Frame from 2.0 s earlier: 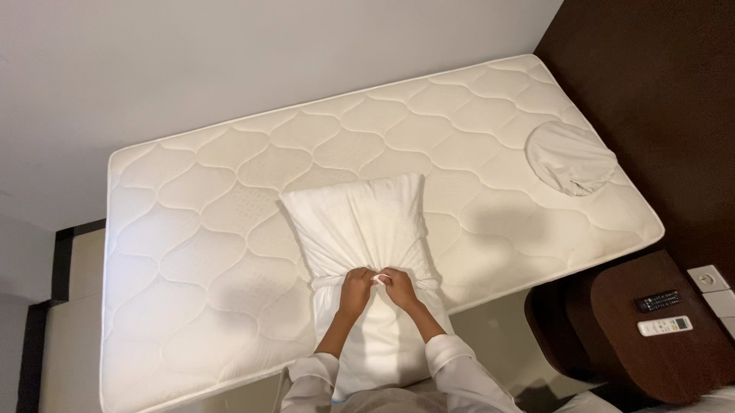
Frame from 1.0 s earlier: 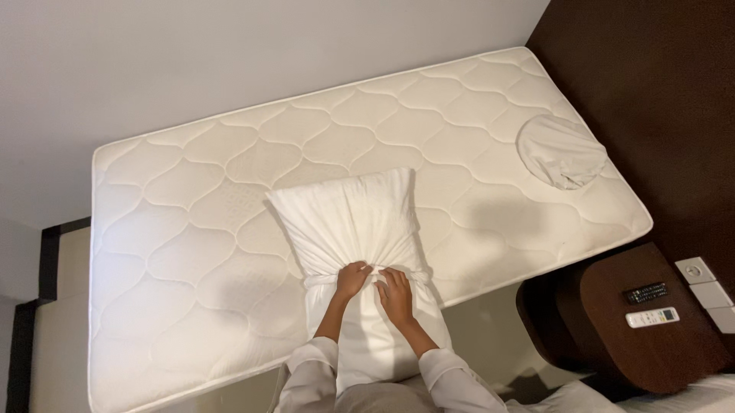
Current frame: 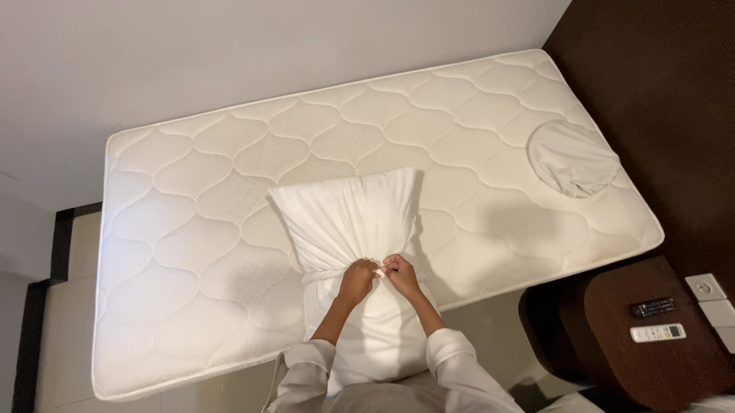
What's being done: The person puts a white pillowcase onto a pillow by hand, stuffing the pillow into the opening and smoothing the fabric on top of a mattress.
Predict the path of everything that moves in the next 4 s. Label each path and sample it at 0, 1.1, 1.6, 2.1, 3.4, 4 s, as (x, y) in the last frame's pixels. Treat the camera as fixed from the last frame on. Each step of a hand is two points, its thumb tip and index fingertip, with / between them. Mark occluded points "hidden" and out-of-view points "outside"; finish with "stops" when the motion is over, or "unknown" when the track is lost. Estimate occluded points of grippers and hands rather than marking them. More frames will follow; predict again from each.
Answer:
left hand: (380, 276)/(380, 271) (388, 277)/(391, 268) (387, 268)/(384, 272) (377, 269)/(373, 276) (386, 260)/(383, 263) (377, 269)/(371, 268)
right hand: (382, 270)/(382, 268) (392, 269)/(396, 262) (395, 275)/(397, 270) (390, 269)/(385, 272) (387, 269)/(393, 262) (388, 266)/(389, 267)

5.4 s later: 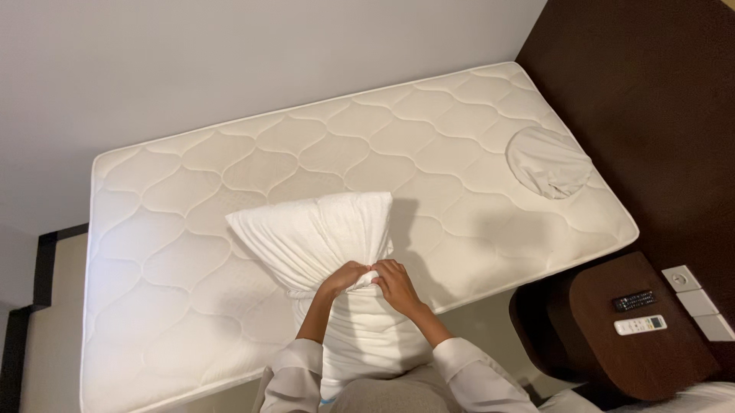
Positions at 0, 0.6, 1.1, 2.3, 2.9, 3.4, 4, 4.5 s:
white pillow: (353, 303) (356, 298) (362, 294) (361, 293) (363, 292) (364, 288) (368, 288) (369, 292)
white pillowcase: (322, 240) (339, 234) (348, 234) (354, 229) (356, 233) (364, 227) (370, 229) (371, 232)
left hand: (370, 266)/(369, 277) (373, 279)/(369, 262) (372, 264)/(369, 262) (358, 270)/(356, 262) (374, 255)/(372, 260) (375, 262)/(365, 260) (368, 267)/(368, 264) (364, 258)/(364, 269)
right hand: (370, 277)/(370, 270) (384, 268)/(379, 267) (392, 267)/(387, 266) (385, 261)/(384, 260) (381, 271)/(376, 261) (385, 262)/(375, 255) (388, 255)/(385, 262) (364, 274)/(366, 263)

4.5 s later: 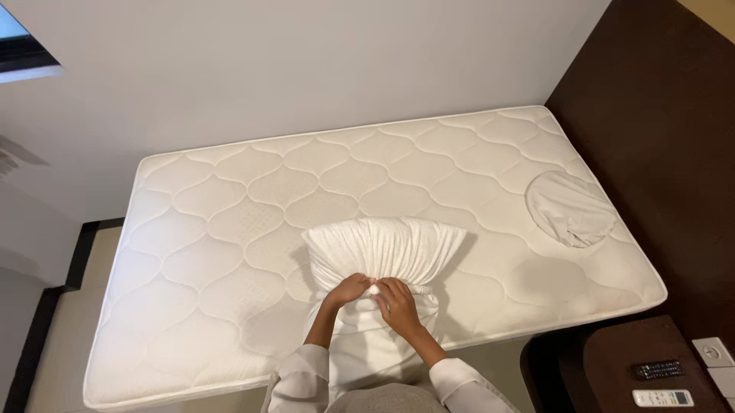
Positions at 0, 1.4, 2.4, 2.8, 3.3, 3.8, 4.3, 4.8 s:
white pillow: (373, 314) (377, 313) (381, 318) (380, 319) (378, 315) (381, 321) (401, 324) (440, 335)
white pillowcase: (382, 255) (390, 247) (403, 254) (407, 256) (407, 257) (414, 261) (435, 259) (478, 269)
left hand: (373, 280)/(372, 291) (366, 275)/(368, 281) (365, 282)/(368, 276) (373, 272)/(372, 284) (372, 289)/(374, 283) (368, 283)/(368, 272) (423, 278)/(418, 284) (487, 285)/(479, 287)
right hand: (370, 295)/(373, 284) (397, 276)/(392, 274) (390, 273)/(385, 279) (376, 287)/(375, 281) (375, 286)/(374, 281) (386, 279)/(388, 285) (440, 281)/(437, 280) (485, 294)/(487, 283)

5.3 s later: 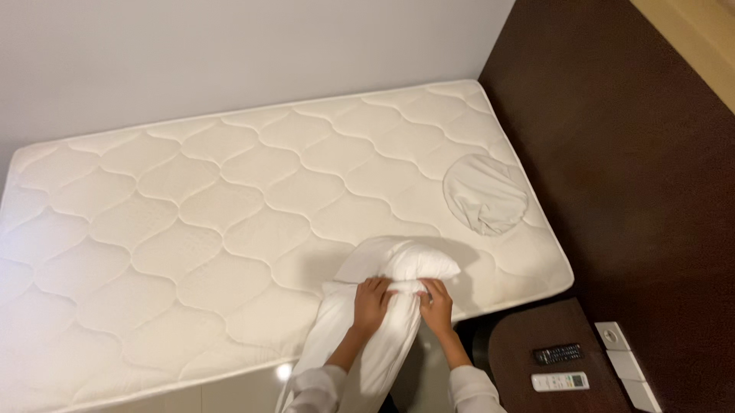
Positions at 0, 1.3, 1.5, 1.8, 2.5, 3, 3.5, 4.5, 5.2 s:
white pillow: (363, 333) (373, 346) (371, 344) (356, 343) (359, 349) (365, 351) (363, 352) (320, 349) (319, 355)
white pillowcase: (397, 265) (415, 275) (415, 276) (381, 268) (392, 273) (403, 286) (403, 284) (363, 275) (367, 281)
left hand: (397, 292)/(394, 284) (402, 292)/(402, 292) (406, 284)/(401, 301) (392, 278)/(389, 291) (390, 305)/(390, 294) (395, 305)/(390, 313) (382, 304)/(379, 291) (360, 306)/(358, 298) (352, 294)/(350, 298)
right hand: (416, 291)/(418, 282) (428, 310)/(427, 298) (414, 301)/(418, 289) (405, 288)/(398, 278) (405, 299)/(406, 298) (393, 310)/(394, 303) (405, 300)/(402, 301) (370, 305)/(362, 298) (348, 315)/(349, 301)

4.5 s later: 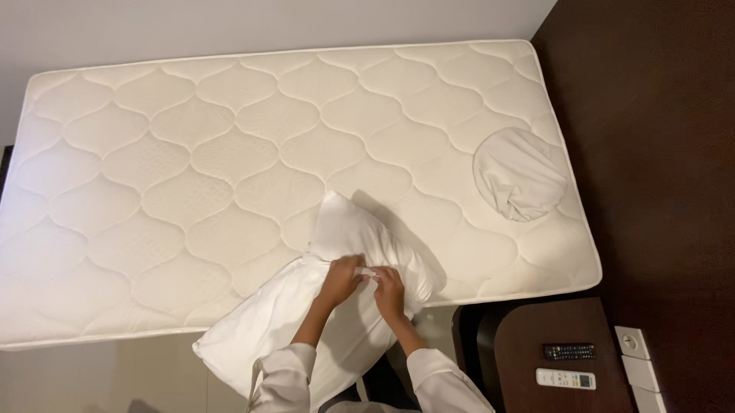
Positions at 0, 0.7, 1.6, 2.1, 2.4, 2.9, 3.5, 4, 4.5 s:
white pillow: (322, 315) (320, 321) (315, 312) (312, 309) (313, 309) (313, 315) (316, 312) (308, 313) (307, 312)
white pillowcase: (373, 247) (377, 254) (378, 249) (376, 250) (372, 247) (374, 252) (361, 242) stops
left hand: (367, 278)/(365, 269) (360, 264)/(357, 267) (342, 245)/(343, 246) (340, 253)/(342, 252) (335, 253)/(336, 240) (345, 244)/(344, 248) (343, 252)/(344, 241) (345, 240)/(349, 243) (344, 254)/(336, 234)
right hand: (378, 278)/(370, 270) (353, 286)/(356, 272) (363, 267)/(361, 266) (353, 257)/(350, 254) (355, 257)/(355, 253) (345, 258)/(347, 250) (356, 246)/(356, 246) (346, 252)/(349, 243) (355, 242)/(355, 242)

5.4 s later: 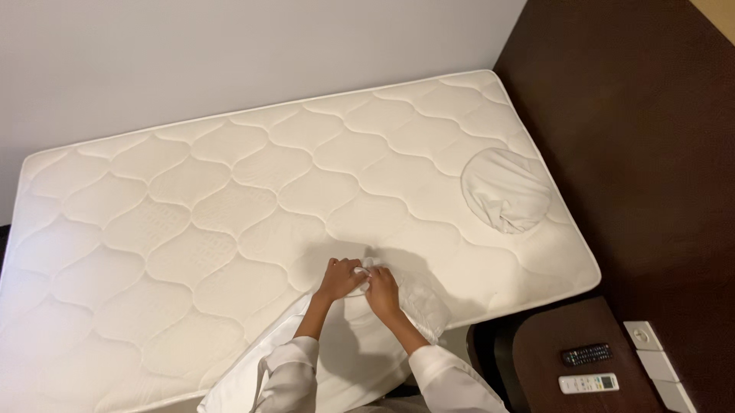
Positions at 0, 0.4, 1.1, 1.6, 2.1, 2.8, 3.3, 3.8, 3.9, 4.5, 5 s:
white pillow: (327, 349) (329, 349) (326, 353) (322, 349) (320, 350) (316, 346) (309, 341) (285, 333) (278, 330) (295, 316) (297, 315)
white pillowcase: (372, 271) (371, 272) (373, 274) (366, 269) (367, 266) (380, 276) (372, 265) (378, 267) (376, 262) (395, 265) (422, 223)
left hand: (365, 278)/(362, 277) (361, 279)/(357, 254) (372, 272)/(365, 268) (373, 275)/(360, 263) (370, 275)/(362, 266) (375, 279)/(364, 255) (370, 283)/(357, 273) (350, 273)/(344, 258) (349, 273)/(345, 256) (386, 316)/(380, 279) (389, 303)/(376, 269)
right hand: (369, 278)/(367, 274) (366, 273)/(365, 272) (372, 279)/(374, 266) (377, 271)/(376, 273) (373, 271)/(379, 264) (380, 271)/(376, 269) (380, 278)/(373, 262) (368, 290)/(383, 262) (368, 293)/(382, 262) (403, 288)/(402, 270) (406, 259)/(417, 234)

